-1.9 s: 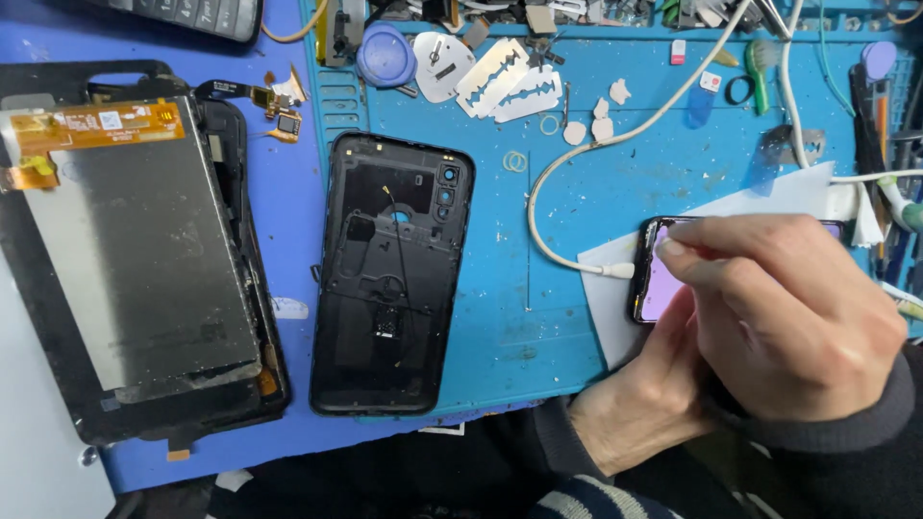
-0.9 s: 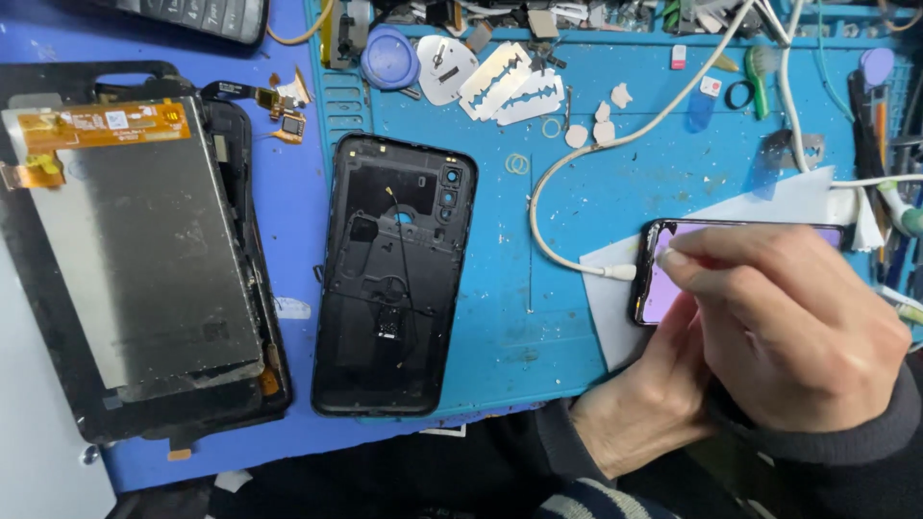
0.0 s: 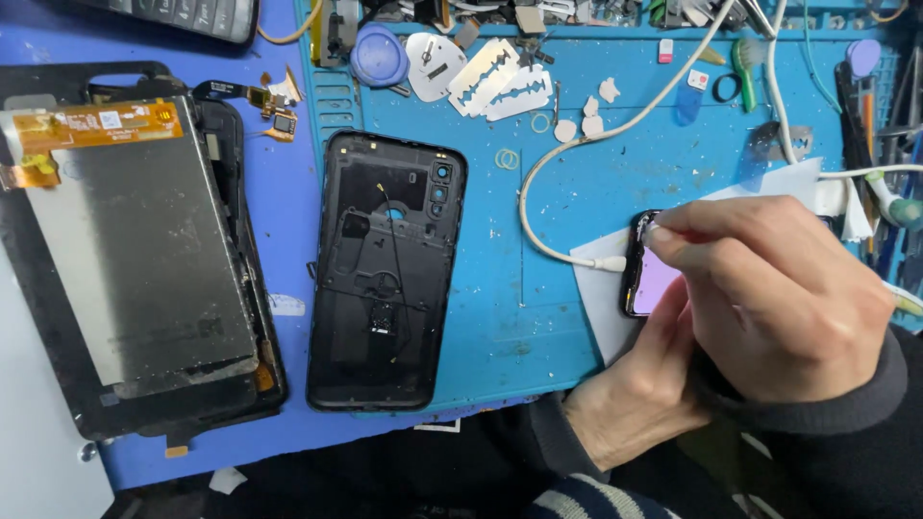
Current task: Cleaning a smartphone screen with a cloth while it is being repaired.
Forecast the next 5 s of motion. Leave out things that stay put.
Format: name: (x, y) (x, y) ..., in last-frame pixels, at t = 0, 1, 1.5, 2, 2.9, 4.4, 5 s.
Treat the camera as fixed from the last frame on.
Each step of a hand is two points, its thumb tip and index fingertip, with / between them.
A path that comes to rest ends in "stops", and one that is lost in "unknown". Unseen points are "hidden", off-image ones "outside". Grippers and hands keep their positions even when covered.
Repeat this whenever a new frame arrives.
left hand: (718, 383)/(726, 317) (718, 381)/(734, 317) (720, 374)/(727, 310) (726, 377)/(744, 313) (721, 380)/(727, 318) (734, 378)/(751, 310) (723, 384)/(739, 317)

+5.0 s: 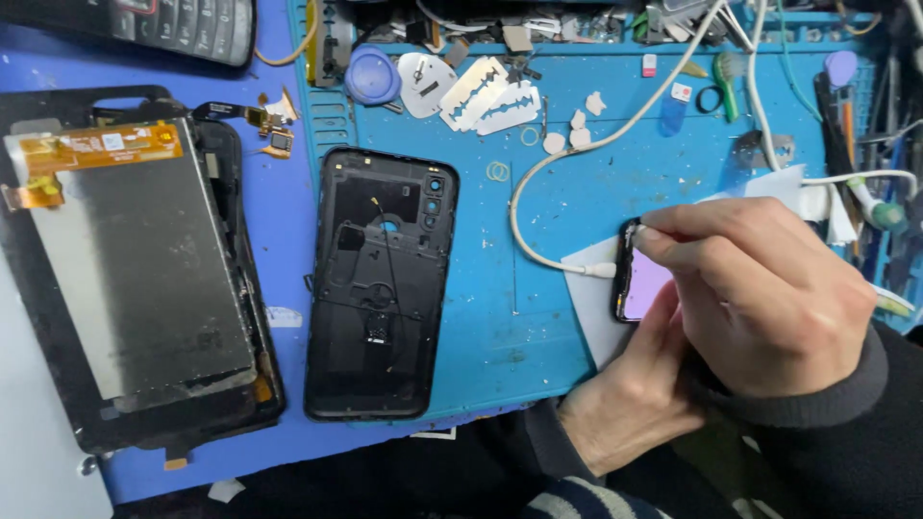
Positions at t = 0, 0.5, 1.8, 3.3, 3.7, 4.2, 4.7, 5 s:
small white cleaning pad: (637, 235) (643, 232) (649, 234) (785, 410) (696, 490) (644, 493) (645, 487) (645, 477)
left hand: (724, 390)/(737, 323) (732, 383)/(749, 318) (718, 374)/(731, 313) (615, 449)/(649, 434) (636, 491)/(672, 479) (625, 509)/(670, 513) (639, 506)/(673, 512) outside
right hand: (675, 252)/(661, 241) (685, 252)/(671, 240) (688, 248)/(671, 242) (779, 401)/(823, 410) (675, 487)/(723, 488) (628, 482)/(652, 472) (637, 467)/(648, 456) (765, 413)/(779, 403)

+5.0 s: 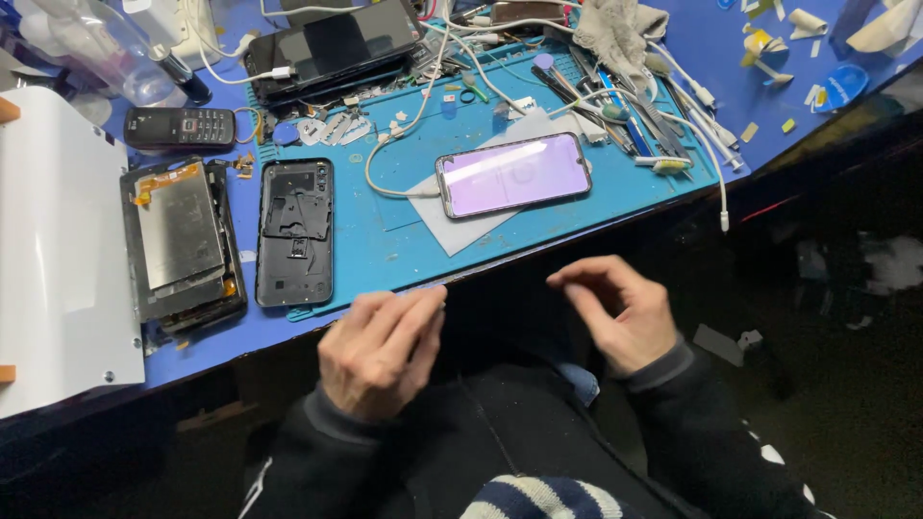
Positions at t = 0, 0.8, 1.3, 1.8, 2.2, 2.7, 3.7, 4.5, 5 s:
small white cleaning pad: (475, 328) (407, 251) (411, 259) (412, 262) (414, 263) (416, 262) (413, 266) stops
thin craft knife with dark handle: hidden hidden hidden (620, 232) (467, 280) (435, 274) (430, 277) stops
left hand: (436, 315)/(438, 287) (403, 264)/(403, 231) (412, 273)/(402, 246) (413, 277)/(400, 255) (417, 275)/(406, 253) (419, 269)/(407, 258) (413, 272)/(403, 264) (411, 276)/(405, 269) (410, 282)/(401, 273)
right hand: (574, 287)/(571, 272) (672, 122)/(669, 109) (691, 132)/(675, 119) (632, 207)/(635, 208) (487, 301)/(473, 265) (461, 310)/(439, 271) (460, 316)/(434, 278) (457, 322)/(427, 277) (458, 327)/(428, 285)

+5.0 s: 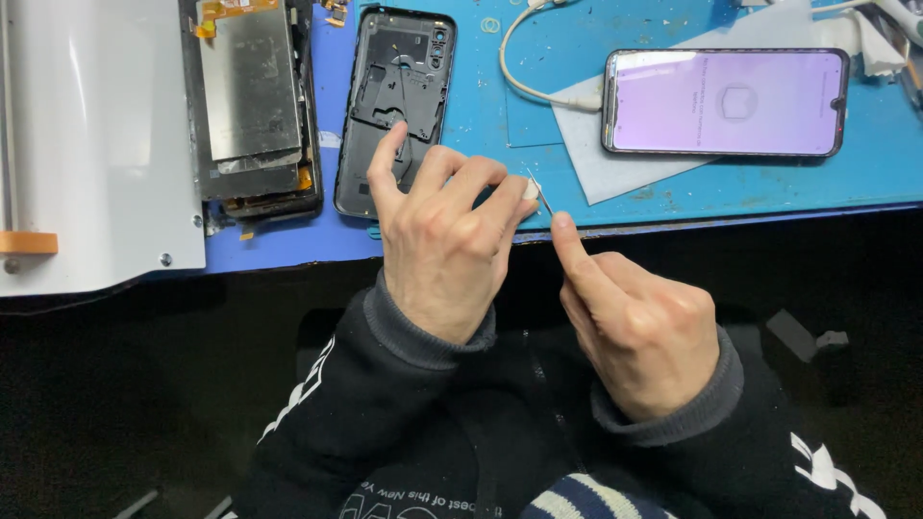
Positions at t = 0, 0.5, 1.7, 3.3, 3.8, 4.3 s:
small white cleaning pad: (531, 190) (527, 193) (524, 194) (503, 183) hidden hidden
small white pad scrap: hidden hidden hidden (530, 170) (529, 69) outside
left hand: (526, 205)/(518, 191) (521, 201)/(515, 190) (518, 202)/(514, 196) (491, 197)/(492, 172) (497, 215)/(481, 190) (480, 219)/(468, 195)

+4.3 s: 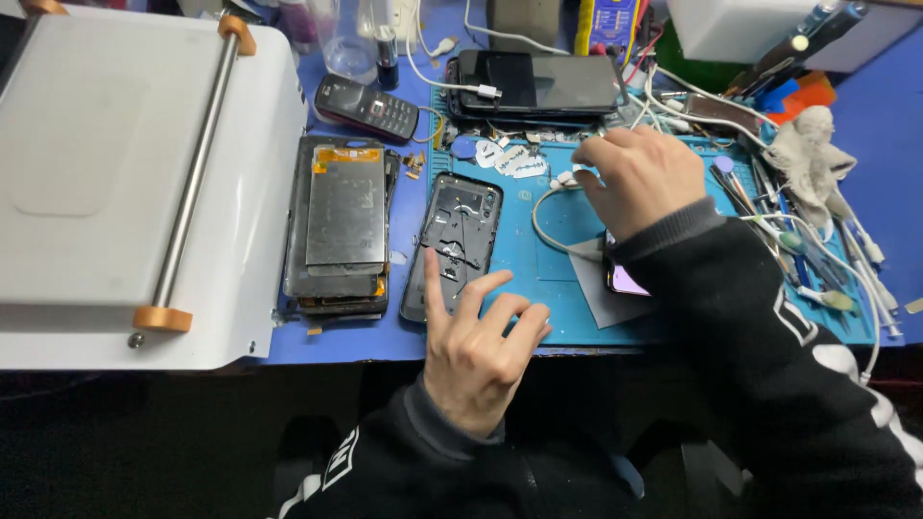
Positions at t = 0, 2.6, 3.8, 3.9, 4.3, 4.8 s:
small white cleaning pad: hidden hidden (680, 392) (706, 371) (665, 272) (624, 261)
small white pad scrap: (568, 177) (564, 203) stops
left hand: (544, 328)/(541, 310) (615, 325)/(620, 312) (668, 381)/(676, 351) (668, 372)/(670, 340) (686, 368)/(693, 326) (697, 390)/(700, 353)
right hand: (582, 176)/(584, 170) outside (687, 412)/(700, 396) (715, 380)/(736, 355) (681, 282)/(685, 254) (633, 275)/(637, 256)

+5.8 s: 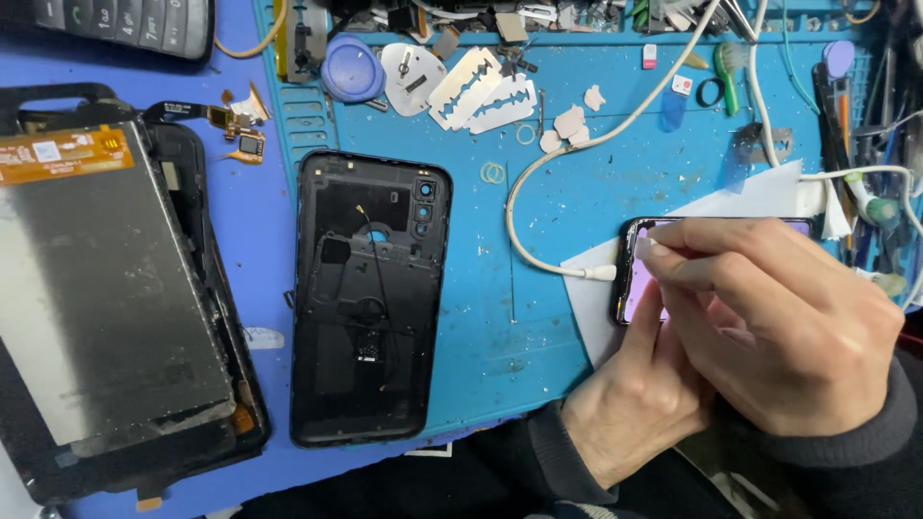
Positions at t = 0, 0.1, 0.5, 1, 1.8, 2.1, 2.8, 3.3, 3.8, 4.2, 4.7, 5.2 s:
right hand: (668, 285)/(666, 250) (668, 290)/(666, 256) (660, 283)/(664, 254) (661, 276)/(666, 255) (663, 269)/(662, 241) (665, 273)/(665, 245) (666, 274)/(664, 247) (659, 268)/(661, 245) (658, 267)/(666, 249) (660, 275)/(661, 250) (662, 282)/(663, 252) (664, 282)/(666, 252)

